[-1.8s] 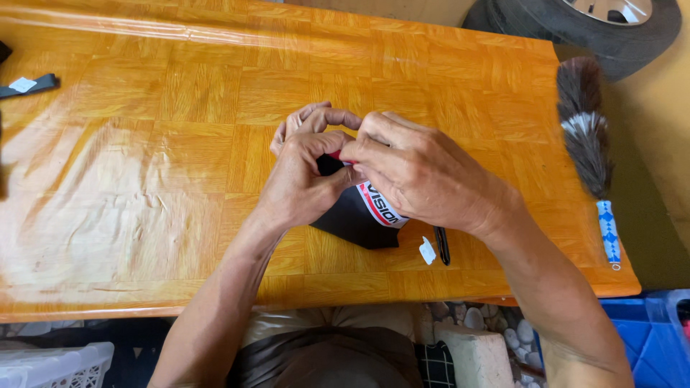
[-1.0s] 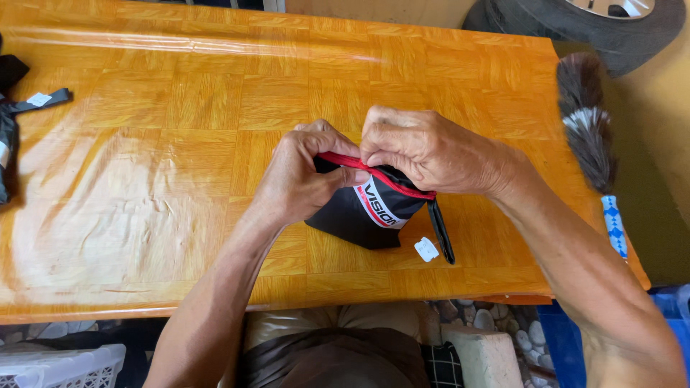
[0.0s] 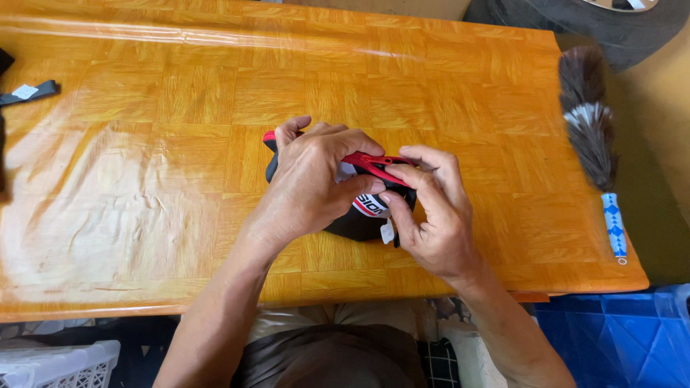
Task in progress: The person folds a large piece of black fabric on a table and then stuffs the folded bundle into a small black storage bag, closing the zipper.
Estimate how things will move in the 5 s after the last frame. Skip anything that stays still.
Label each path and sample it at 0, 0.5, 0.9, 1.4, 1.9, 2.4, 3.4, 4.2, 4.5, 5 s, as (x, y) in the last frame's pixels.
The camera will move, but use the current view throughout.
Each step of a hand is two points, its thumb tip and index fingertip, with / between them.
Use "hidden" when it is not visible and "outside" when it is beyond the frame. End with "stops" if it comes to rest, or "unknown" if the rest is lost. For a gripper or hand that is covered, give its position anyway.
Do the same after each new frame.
small black storage bag with red zipper: (347, 192) (349, 191) (347, 192) (346, 191) (344, 194) (347, 196) (350, 193) (345, 190) (328, 169) (315, 184)
left hand: (380, 187)/(380, 165) (381, 186)/(365, 163) (370, 176)/(372, 162) (365, 176)/(368, 163) (354, 180)/(363, 137) (370, 174)/(360, 137) (377, 175)/(393, 170) (410, 162)/(407, 163) (365, 101)/(352, 100) (332, 103)/(311, 112)
right hand: (387, 190)/(390, 165) (387, 190)/(383, 160) (387, 178)/(380, 164) (397, 172)/(403, 176) (363, 187)/(354, 170) (360, 165)/(364, 163) (414, 162)/(411, 177) (452, 163)/(435, 171) (466, 138)/(451, 110) (339, 132)/(349, 114)

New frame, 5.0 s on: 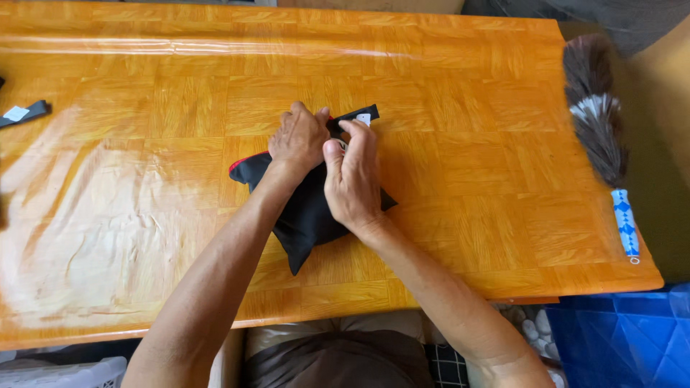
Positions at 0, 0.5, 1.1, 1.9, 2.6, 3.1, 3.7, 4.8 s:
small black storage bag with red zipper: (312, 194) (335, 158) (326, 151) (358, 170) (350, 155) (350, 159) (340, 160) (374, 167)
left hand: (326, 108)/(305, 118) (302, 104)/(290, 123) (319, 121)/(308, 122) (352, 160)/(335, 127) (350, 124)/(332, 118) (335, 114)/(304, 125) (346, 139)/(338, 112) (389, 178)/(383, 133)
right hand: (332, 142)/(342, 121) (365, 91)/(404, 65) (339, 104)/(343, 121) (356, 104)/(369, 76) (372, 98)/(373, 118) (371, 99)/(373, 119) (336, 130)/(357, 108) (439, 90)/(426, 83)

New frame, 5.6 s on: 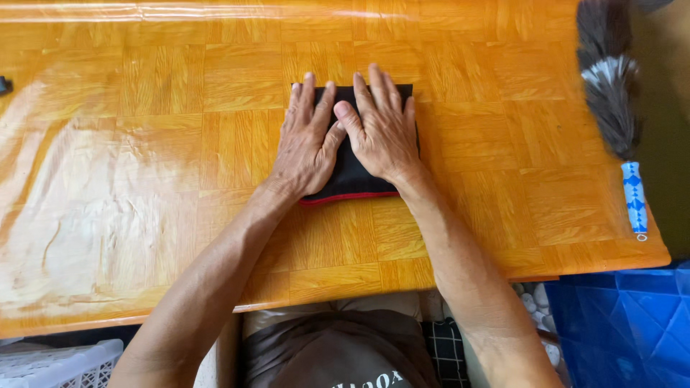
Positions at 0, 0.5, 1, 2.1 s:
small black storage bag with red zipper: (350, 143) (356, 146) (345, 150) (343, 101)
left hand: (343, 123)/(331, 85) (338, 99)/(311, 108) (334, 104)/(324, 112) (326, 110)/(298, 80)
right hand: (339, 105)/(358, 74) (377, 82)/(383, 81) (355, 81)/(357, 108) (354, 104)/(363, 61)

